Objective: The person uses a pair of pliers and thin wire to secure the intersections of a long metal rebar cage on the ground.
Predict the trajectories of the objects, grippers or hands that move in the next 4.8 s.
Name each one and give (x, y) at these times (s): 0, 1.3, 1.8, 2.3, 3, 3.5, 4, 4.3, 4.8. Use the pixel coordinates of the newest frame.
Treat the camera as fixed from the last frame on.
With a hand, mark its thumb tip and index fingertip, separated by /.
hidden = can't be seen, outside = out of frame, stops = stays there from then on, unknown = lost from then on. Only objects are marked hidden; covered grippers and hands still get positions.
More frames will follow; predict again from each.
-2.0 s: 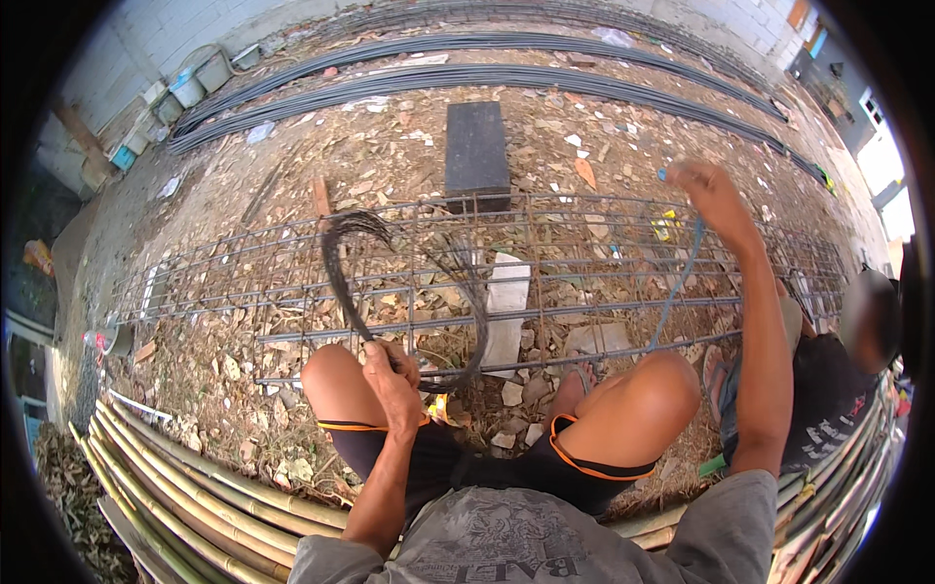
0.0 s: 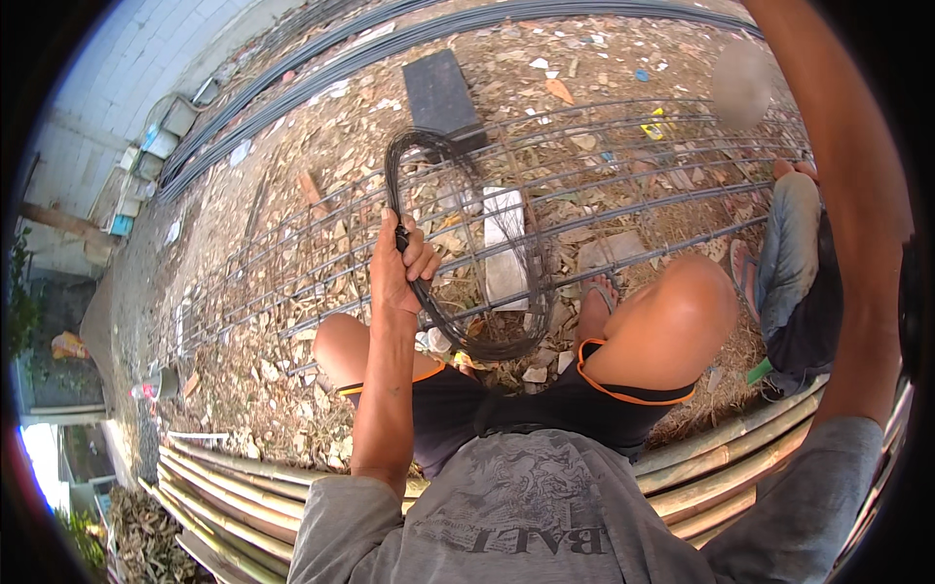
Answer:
coil of dark tie wire: (460, 248) (401, 261) (171, 296) (261, 311) (292, 308) (290, 300) stops
thin piece of tie wire: hidden hidden hidden hidden hidden hidden (510, 186) (540, 182) (541, 180)
left hand: (384, 211)/(409, 225) (284, 230)/(290, 220) (76, 306)/(86, 290) (289, 273)/(295, 284) (313, 237)/(319, 236) (223, 252)/(241, 241) (469, 187)/(498, 184) (514, 199)/(535, 187) (556, 218)/(566, 206)

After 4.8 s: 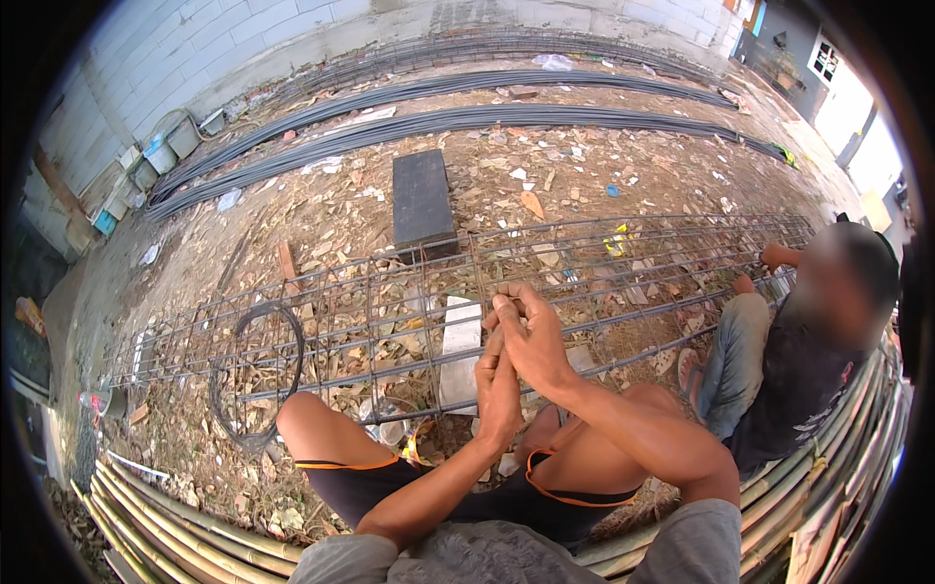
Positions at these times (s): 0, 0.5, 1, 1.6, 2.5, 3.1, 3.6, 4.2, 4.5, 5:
thin piece of tie wire: (497, 310) (460, 322) (440, 325) (436, 326) (438, 343) (419, 325) hidden hidden hidden hidden
left hand: (506, 344)/(517, 331) (453, 313)/(451, 299) (428, 312)/(395, 290) (400, 313)/(402, 294) (389, 317)/(393, 282) (345, 289)/(355, 285) (238, 309)/(244, 290) (156, 346)/(170, 333) (159, 347)/(167, 345) (133, 377)/(146, 376)
right hand: (503, 302)/(497, 300) (473, 339)/(478, 319) (459, 355)/(456, 318) (471, 357)/(457, 320) (464, 359)/(454, 354) (464, 358)/(458, 340) (467, 322)/(453, 302) (451, 339)/(442, 319) (423, 395)/(438, 395) (442, 399)/(439, 388)

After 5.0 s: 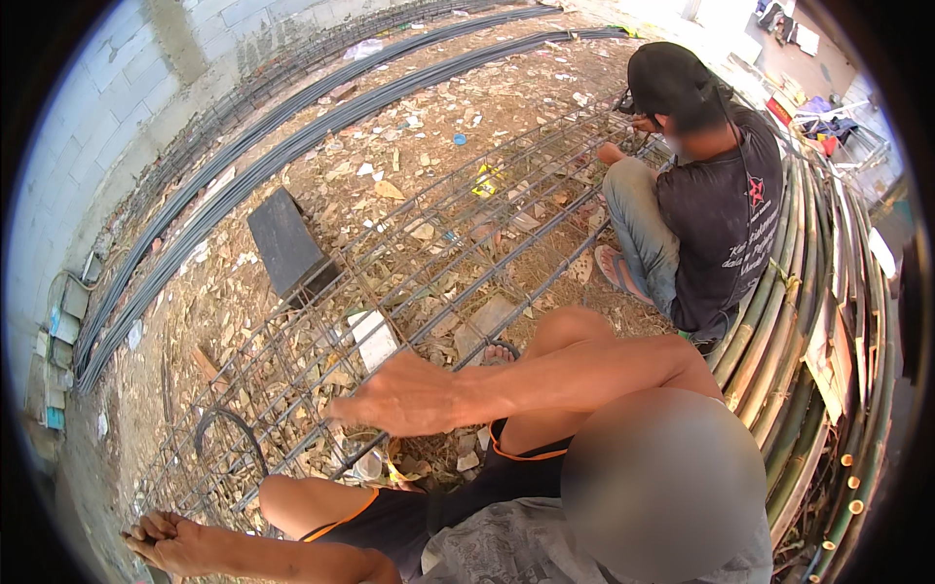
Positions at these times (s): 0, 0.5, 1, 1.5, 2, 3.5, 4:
thin piece of tie wire: hidden (208, 421) (394, 262) (507, 285) (528, 299) (527, 314) (529, 310)
left hand: (127, 537)/(135, 531) (84, 479)/(89, 468) (341, 236)/(357, 235) (488, 283)/(496, 287) (525, 312)/(523, 317) (521, 305)/(522, 320) (528, 303)/(519, 321)
right hand: (360, 422)/(354, 413) (365, 334)/(329, 335) (430, 265)/(411, 244) (524, 287)/(516, 283) (539, 276)/(539, 278) (535, 314)/(532, 328) (536, 309)/(541, 317)

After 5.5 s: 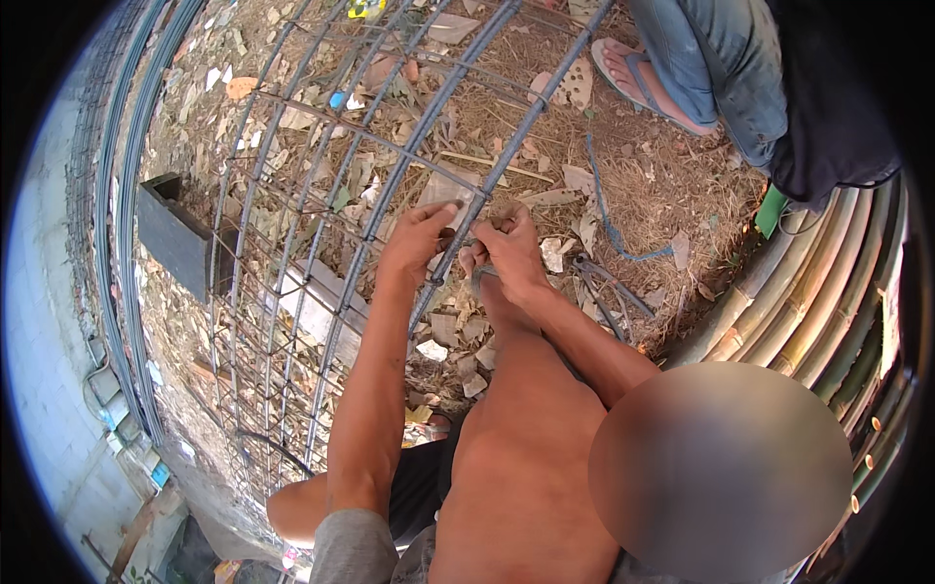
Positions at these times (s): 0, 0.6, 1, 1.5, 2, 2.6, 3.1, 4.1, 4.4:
metal pliers: (606, 291) (606, 291) (606, 291) (606, 291) (606, 291) (606, 291) (606, 291) (613, 325) (658, 247)
thin piece of tie wire: (465, 228) (477, 212) (460, 209) (436, 240) (486, 222) (494, 187) (503, 190) (498, 180) (498, 182)
left hand: (451, 189)/(460, 199) (465, 190)/(459, 196) (442, 181)/(445, 188) (404, 194)/(419, 204) (527, 273)/(531, 255) (479, 183)/(475, 206) (494, 184)/(484, 198) stops
right hand: (477, 223)/(493, 217) (513, 275)/(506, 267) (476, 271)/(471, 267) (469, 263)/(470, 263) (466, 182)/(485, 221) (508, 191)/(518, 198) (512, 193)/(517, 203) (620, 347)/(614, 322) (676, 299)/(664, 253)

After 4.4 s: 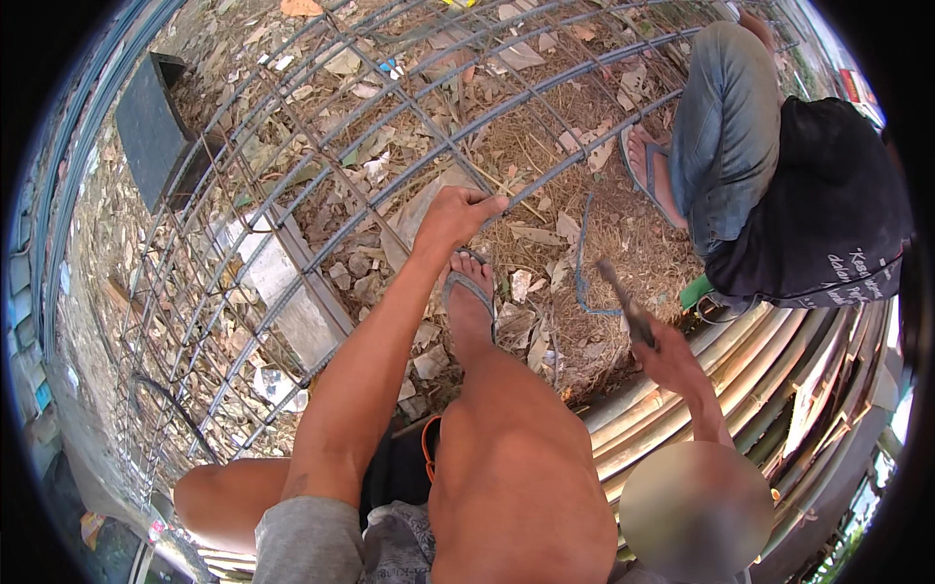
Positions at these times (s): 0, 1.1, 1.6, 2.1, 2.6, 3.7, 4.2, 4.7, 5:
metal pliers: (628, 304) (560, 233) (563, 251) (566, 234) (567, 245) (574, 231) (574, 235) (551, 280) (528, 292)
left hand: (505, 198)/(486, 210) (515, 203)/(500, 214) (515, 201)/(501, 208) (515, 201)/(502, 206) (515, 203)/(502, 207) (515, 201)/(501, 209) (510, 201)/(494, 210) (478, 207)/(460, 197) (407, 274)/(394, 248)
right hand: (630, 350)/(627, 311) (615, 268)/(585, 226) (570, 288)/(577, 257) (602, 262)/(603, 235) (585, 297)/(591, 278) (602, 270)/(622, 245) (612, 251)/(615, 232) (567, 309)/(565, 303) (556, 320)/(558, 307)

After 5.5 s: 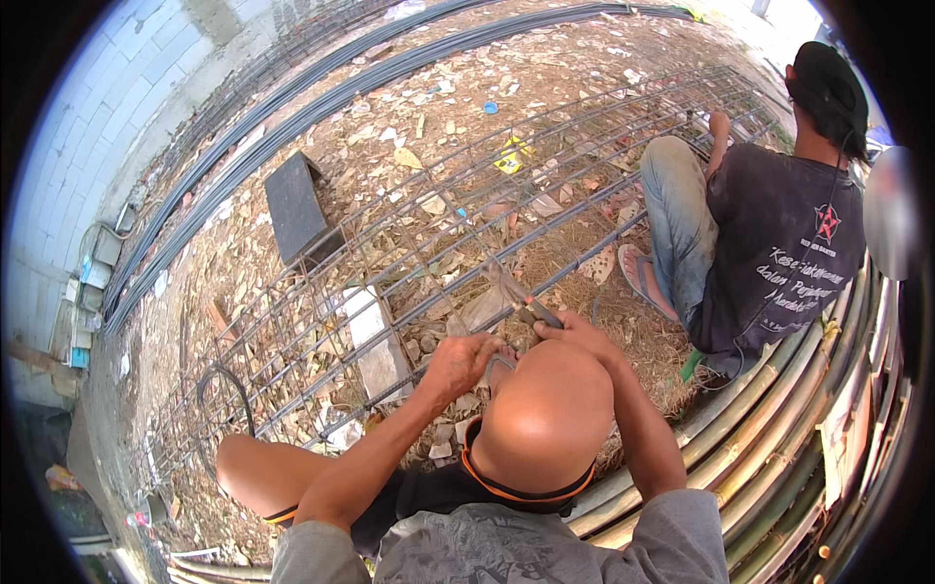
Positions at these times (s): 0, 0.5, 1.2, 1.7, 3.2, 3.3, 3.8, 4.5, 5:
metal pliers: (526, 299) (521, 342) hidden hidden hidden hidden hidden hidden hidden
thin piece of tie wire: hidden hidden hidden hidden (502, 298) (491, 286) (560, 298) (492, 251) (486, 210)
left hand: (485, 329)/(483, 335) (425, 283)/(430, 301) (136, 411)/(144, 407) (275, 415)/(276, 423) (299, 265)/(315, 267) (411, 276)/(424, 279) (551, 319)/(545, 313) (475, 254)/(475, 267) (482, 215)/(467, 225)
right hand: (538, 329)/(536, 340) (581, 382)/(580, 380) (597, 342)/(603, 332) (640, 399)/(650, 385) (535, 290)/(518, 299) (520, 282)/(501, 296) (568, 281)/(557, 294) (517, 247)/(508, 242) (509, 212)/(495, 198)

